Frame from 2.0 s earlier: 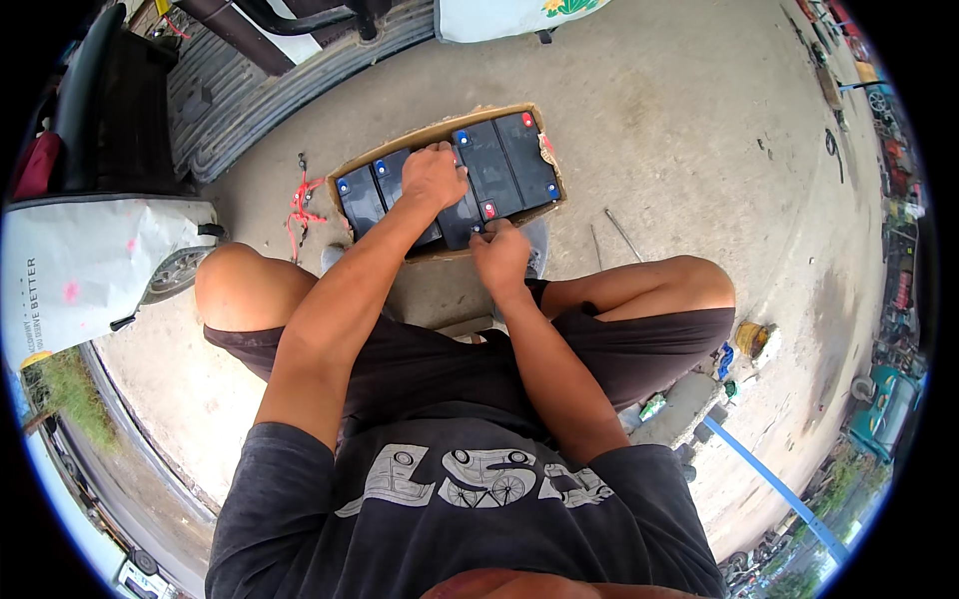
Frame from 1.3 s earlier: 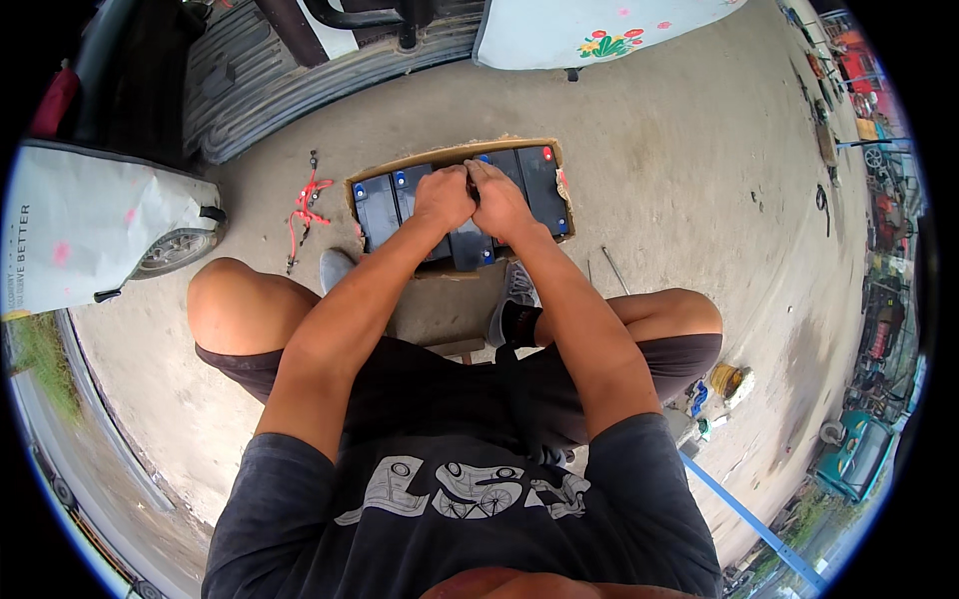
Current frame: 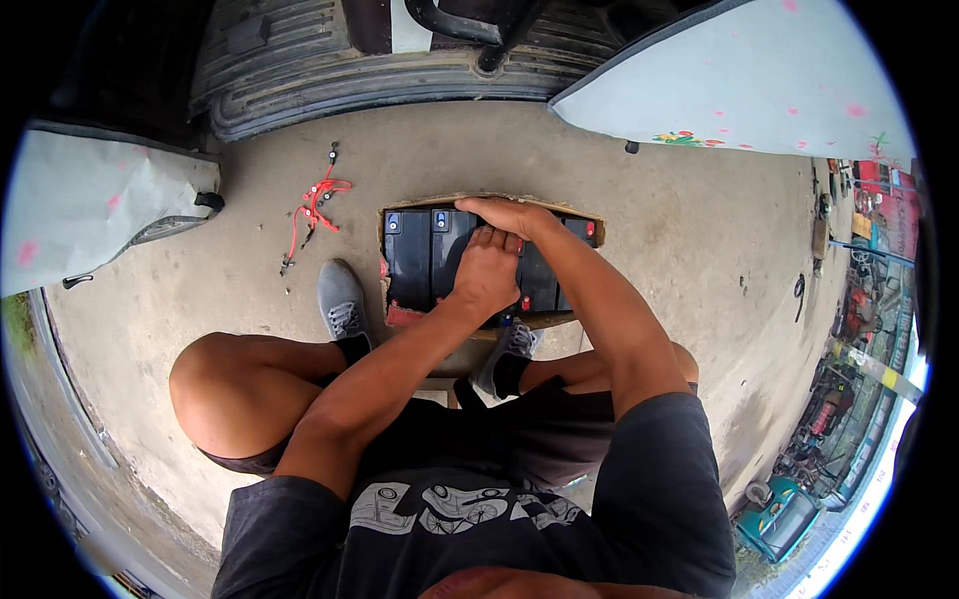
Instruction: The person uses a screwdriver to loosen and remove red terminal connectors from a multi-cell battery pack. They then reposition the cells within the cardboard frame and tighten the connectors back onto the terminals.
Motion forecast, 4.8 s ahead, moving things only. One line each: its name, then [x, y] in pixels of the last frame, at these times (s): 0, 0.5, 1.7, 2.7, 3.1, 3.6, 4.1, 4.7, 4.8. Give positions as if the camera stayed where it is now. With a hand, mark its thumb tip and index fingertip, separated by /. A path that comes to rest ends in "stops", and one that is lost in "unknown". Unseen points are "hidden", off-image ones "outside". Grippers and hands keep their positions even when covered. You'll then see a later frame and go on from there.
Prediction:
left hand: [503, 277]/[508, 237] [509, 276]/[513, 233] [472, 313]/[473, 314] [476, 323]/[474, 309] [503, 313]/[518, 286] [493, 324]/[519, 270] [500, 320]/[517, 277] stops
right hand: [460, 206]/[470, 218] [448, 207]/[466, 215] [436, 204]/[444, 194] stops

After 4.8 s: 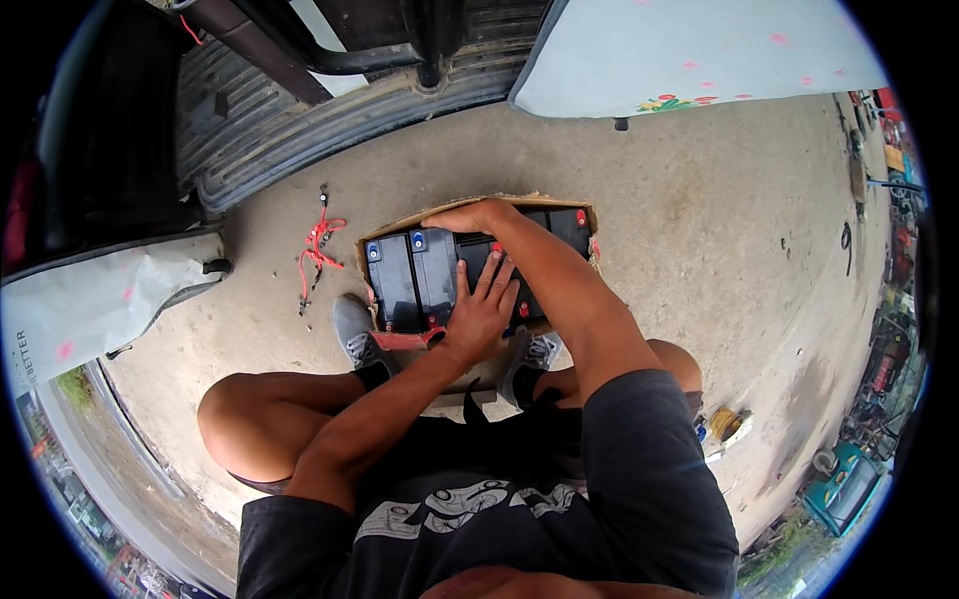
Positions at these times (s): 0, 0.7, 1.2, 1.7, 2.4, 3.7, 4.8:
black battery cell: [479, 277] [485, 276] [483, 256] [484, 264] stops
left hand: [508, 332]/[513, 282] [502, 327]/[494, 270] [491, 314]/[484, 270] [446, 265]/[426, 229] [370, 231]/[356, 226] [356, 213]/[356, 211] [356, 216]/[360, 213]
right hand: [423, 224]/[435, 216] [442, 234]/[470, 224] [626, 214]/[642, 203] [615, 271]/[621, 265] [593, 254]/[587, 263] [595, 259]/[586, 270] [598, 255]/[591, 277]

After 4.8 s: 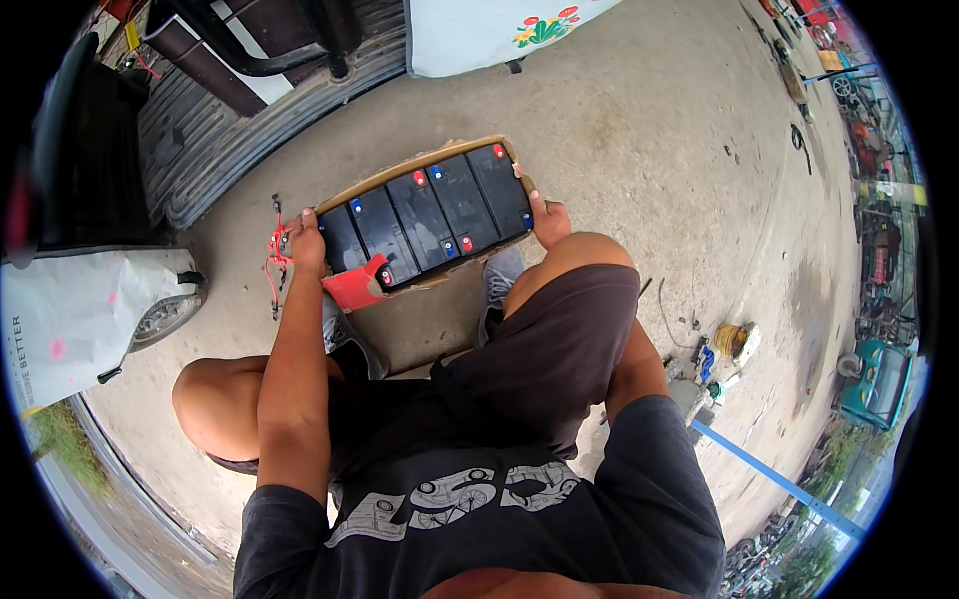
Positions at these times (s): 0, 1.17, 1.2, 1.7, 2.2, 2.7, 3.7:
left hand: [305, 209]/[310, 210] [373, 199]/[368, 188] [377, 203]/[372, 193] [388, 176]/[387, 172] [417, 167]/[414, 157] [393, 159]/[394, 137] [392, 261]/[391, 244]
right hand: [533, 190]/[537, 217] [533, 194]/[537, 215] [536, 196]/[539, 216] [546, 312]/[532, 322] [528, 336]/[519, 339] [608, 285]/[594, 291] [505, 251]/[501, 251]

